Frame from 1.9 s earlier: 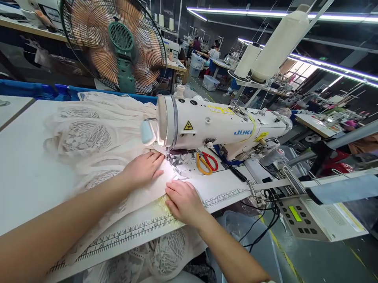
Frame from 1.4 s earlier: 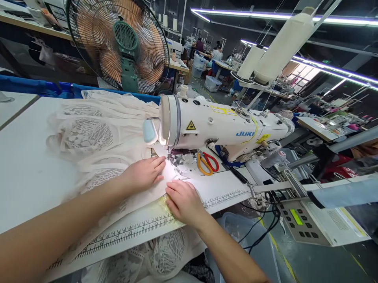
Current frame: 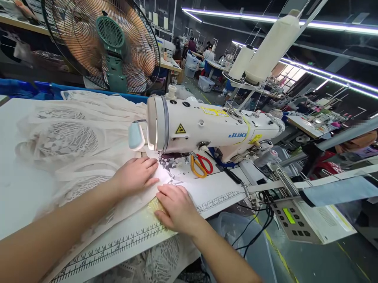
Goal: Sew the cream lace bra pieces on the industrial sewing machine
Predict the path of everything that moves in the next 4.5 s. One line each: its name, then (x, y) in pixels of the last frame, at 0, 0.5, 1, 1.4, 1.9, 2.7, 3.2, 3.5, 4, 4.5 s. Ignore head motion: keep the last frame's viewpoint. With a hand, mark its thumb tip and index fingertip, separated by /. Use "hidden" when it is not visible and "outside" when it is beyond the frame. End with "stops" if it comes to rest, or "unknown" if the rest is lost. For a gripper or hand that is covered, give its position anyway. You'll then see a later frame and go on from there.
cream lace bra: (99, 193) (96, 192) (96, 191) (98, 191) (98, 190) (100, 186) (103, 177) (103, 173) (96, 170) (97, 170)
left hand: (158, 177)/(157, 168) (159, 178)/(157, 168) (160, 177)/(156, 169) (159, 177)/(157, 167) (158, 176)/(157, 166) (157, 188)/(164, 181) (155, 180)/(163, 178) (155, 175)/(161, 173) (151, 164)/(157, 163) (108, 197)/(108, 190)
right hand: (154, 214)/(154, 198) (156, 211)/(156, 197) (160, 205)/(158, 196) (161, 205)/(158, 195) (161, 204)/(158, 194) (164, 200)/(162, 193) (165, 199)/(163, 194) (165, 199)/(164, 194) (165, 198)/(164, 194) (162, 253)/(152, 242)

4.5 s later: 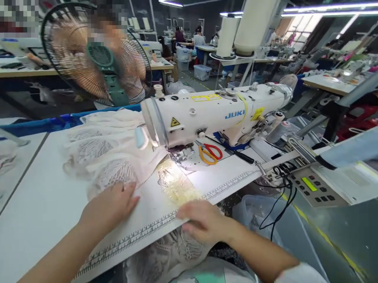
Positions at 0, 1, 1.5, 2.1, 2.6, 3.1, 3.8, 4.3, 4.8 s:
cream lace bra: (121, 173) (115, 161) stops
cream lace bra: (174, 252) (165, 279) (102, 246) (106, 212) (111, 203) (112, 196) (110, 191) (116, 188) (118, 181)
left hand: (134, 192)/(133, 187) outside/(173, 248) (58, 231)/(100, 198) (141, 185)/(149, 182) (172, 180)/(170, 175) (172, 170)/(170, 164) (168, 169)/(170, 165) (172, 180)/(174, 177) (171, 180)/(174, 175)

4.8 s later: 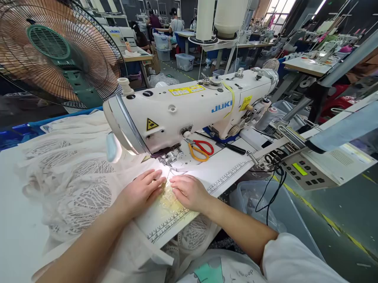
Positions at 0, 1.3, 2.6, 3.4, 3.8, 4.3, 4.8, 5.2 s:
cream lace bra: (92, 206) (124, 241) (122, 270) (125, 225) (114, 236) (119, 237) (117, 234) (117, 231)
right hand: (173, 189)/(168, 190) outside/(131, 268) (192, 219)/(201, 226) (151, 215)/(147, 201) (152, 200)/(146, 192) (169, 201)/(166, 194) (168, 201)/(164, 192) (168, 198)/(165, 192)

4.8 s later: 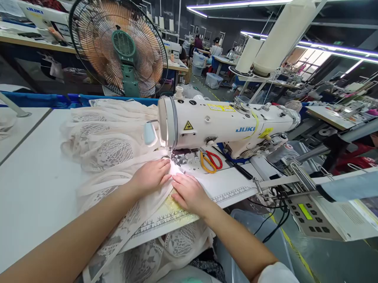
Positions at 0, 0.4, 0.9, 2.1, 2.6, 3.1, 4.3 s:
cream lace bra: (121, 208) (122, 206) (121, 202) (116, 183) (118, 176) (118, 171) (110, 177)
cream lace bra: (171, 248) (171, 248) (171, 248) (171, 248) (171, 248) (171, 248) (162, 255)
left hand: (170, 174)/(171, 167) (170, 173)/(171, 166) (169, 173)/(173, 167) (169, 182)/(174, 176) (164, 172)/(174, 174) (163, 168)/(172, 169) (113, 216)/(116, 212)
right hand: (171, 195)/(170, 186) (173, 192)/(172, 187) (174, 192)/(172, 189) (172, 191)/(172, 178) (180, 182)/(177, 179) (183, 178)/(180, 179) (193, 240)/(188, 236)

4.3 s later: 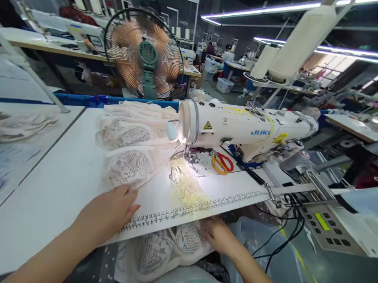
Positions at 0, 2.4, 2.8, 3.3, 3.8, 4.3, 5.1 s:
cream lace bra: (133, 167) (143, 147) (143, 147) hidden hidden hidden hidden
cream lace bra: (171, 246) (136, 186) (134, 178) (130, 177) (129, 179) (130, 176) (129, 175)
left hand: (135, 201)/(136, 198) (119, 169)/(120, 153) (136, 156)/(137, 152) (183, 180)/(181, 170) (186, 177)/(182, 168) (185, 176)/(182, 168) (185, 171)/(183, 165)
right hand: (202, 235)/(196, 231) (189, 179)/(184, 178) (178, 176)/(178, 177) (187, 196)/(188, 186) (186, 203)/(187, 188) (186, 205)/(186, 189) (180, 205)/(182, 188)

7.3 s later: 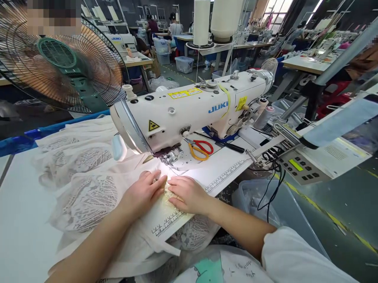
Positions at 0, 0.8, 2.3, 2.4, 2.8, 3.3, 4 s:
cream lace bra: (97, 206) (99, 198) (111, 227) (107, 228) (118, 221) (114, 228) (116, 221)
left hand: (163, 188)/(166, 179) (159, 177)/(161, 171) (69, 203)/(74, 211) (86, 189)/(88, 199) (157, 160)/(153, 156) (159, 185)/(165, 174) (160, 177)/(164, 170)
right hand: (167, 202)/(168, 194) (168, 200)/(167, 192) (175, 185)/(172, 190) (171, 183)/(167, 187) (158, 206)/(152, 196) (159, 203)/(159, 193) (171, 195)/(169, 188)

